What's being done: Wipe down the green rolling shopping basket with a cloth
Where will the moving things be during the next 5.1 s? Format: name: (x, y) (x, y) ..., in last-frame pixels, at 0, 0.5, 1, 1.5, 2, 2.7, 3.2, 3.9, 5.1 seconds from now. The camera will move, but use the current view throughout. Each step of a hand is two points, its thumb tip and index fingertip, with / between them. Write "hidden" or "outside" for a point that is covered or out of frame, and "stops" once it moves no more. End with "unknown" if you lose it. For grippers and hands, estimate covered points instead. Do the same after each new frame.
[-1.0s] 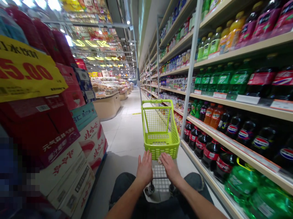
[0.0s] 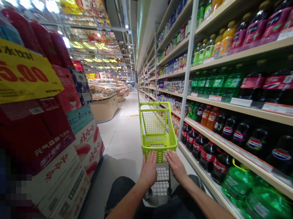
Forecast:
small whitish cloth: (165, 156) (174, 145) (171, 144) (169, 144) (164, 144) (158, 146) (162, 146) (173, 142) (158, 147)
left hand: (155, 170)/(156, 154) (153, 164)/(154, 149) (147, 161)/(149, 147) (144, 161)/(145, 146) (142, 160)/(142, 145) (149, 160)/(149, 146) (150, 160)/(151, 147) (149, 159)/(150, 146) (145, 159)/(147, 146)
right hand: (172, 161)/(164, 154) (179, 154)/(173, 146) (172, 149)/(167, 142) (170, 150)/(165, 143) (167, 150)/(161, 143) (163, 152)/(157, 145) (168, 152)/(162, 145) (175, 148)/(170, 141) (165, 153)/(158, 146)

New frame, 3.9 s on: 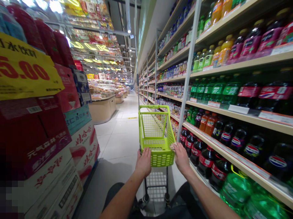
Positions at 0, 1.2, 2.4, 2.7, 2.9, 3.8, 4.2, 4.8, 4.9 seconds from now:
green rolling shopping basket: (156, 141) (155, 142) (148, 141) (146, 142) (141, 142) (135, 147) (135, 146) (142, 146) (143, 146)
small whitish cloth: (173, 147) (158, 152) (166, 157) (171, 153) (161, 150) (163, 146) (172, 144) (162, 141) (153, 139)
left hand: (149, 165)/(150, 150) (145, 164)/(147, 150) (156, 162)/(159, 150) (147, 159)/(151, 145) (148, 159)/(152, 146) (135, 156)/(137, 141) (141, 159)/(141, 142) (126, 150)/(128, 137) (125, 148)/(128, 137)
right hand: (175, 153)/(170, 146) (165, 158)/(158, 150) (174, 167)/(167, 154) (175, 160)/(169, 150) (168, 157)/(161, 148) (168, 152)/(162, 144) (175, 149)/(170, 143) (166, 145)/(159, 139) (157, 144)/(151, 137)

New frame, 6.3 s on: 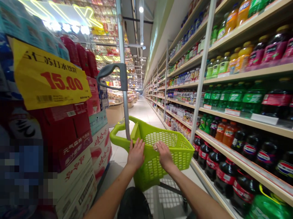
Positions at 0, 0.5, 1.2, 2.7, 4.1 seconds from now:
green rolling shopping basket: (155, 152) (151, 152) (149, 152) (169, 155) (162, 154)
small whitish cloth: (156, 147) (164, 150) (174, 151) (172, 148) (178, 152)
left hand: (142, 153)/(145, 142) (137, 153)/(140, 144) (142, 154)/(144, 150) (157, 156)/(161, 145) (148, 154)/(153, 144)
right hand: (162, 152)/(156, 145) (168, 154)/(162, 148) (182, 156)/(175, 149) (180, 158)/(173, 146) (188, 162)/(179, 151)

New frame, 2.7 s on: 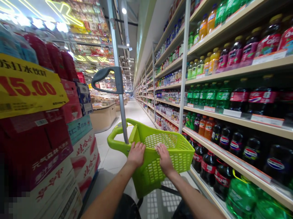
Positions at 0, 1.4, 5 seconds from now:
green rolling shopping basket: (154, 155) (146, 155) (147, 156)
small whitish cloth: (157, 148) (163, 151) (166, 164)
left hand: (143, 157)/(146, 147) (134, 157)/(138, 146) (170, 164)/(169, 165)
right hand: (166, 156)/(159, 146) (173, 159)/(165, 149) (175, 167)/(168, 158)

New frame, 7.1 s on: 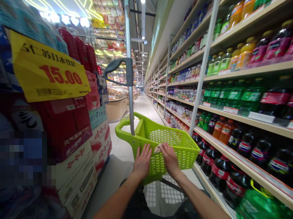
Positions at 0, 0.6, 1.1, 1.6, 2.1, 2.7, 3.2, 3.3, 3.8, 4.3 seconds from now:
small whitish cloth: (157, 149) (148, 155) (134, 164) (138, 147) (158, 142) (164, 143) (177, 145) (193, 147) (180, 144) (180, 144)
left hand: (149, 162)/(152, 149) (135, 161)/(138, 147) (124, 150)/(126, 137) (130, 149)/(132, 138) (144, 149)/(147, 139) (153, 152)/(155, 142) (153, 153)/(155, 142) (152, 153)/(154, 142) (154, 154)/(155, 142) (154, 155)/(155, 142)
right hand: (167, 158)/(159, 150) (155, 158)/(147, 153) (136, 162)/(132, 158) (144, 150)/(138, 143) (163, 145)/(159, 138) (171, 151)/(164, 145) (185, 153)/(178, 145) (194, 153)/(187, 146) (186, 151)/(180, 143) (182, 151)/(175, 145)

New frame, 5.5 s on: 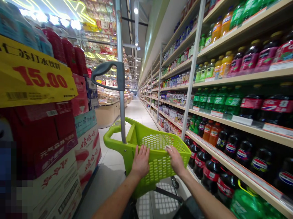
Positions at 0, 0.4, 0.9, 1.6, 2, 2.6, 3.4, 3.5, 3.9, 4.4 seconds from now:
small whitish cloth: (168, 148) (177, 148) (167, 147) (157, 147) (175, 148) (144, 146) (132, 176) (132, 156) (125, 118) (122, 118)
left hand: (149, 164)/(149, 148) (149, 165)/(150, 149) (135, 158)/(137, 146) (137, 159)/(140, 147) (138, 159)/(141, 147) (121, 148)/(123, 140) (122, 150)/(129, 140) (123, 149)/(129, 140) (121, 145)/(124, 138) (120, 147)/(123, 139)
right hand: (173, 156)/(165, 149) (179, 156)/(171, 148) (169, 157)/(162, 148) (165, 155)/(157, 149) (173, 155)/(166, 147) (150, 154)/(144, 143) (137, 173)/(130, 171) (140, 164)/(133, 160) (134, 125)/(125, 121) (130, 123)/(121, 119)

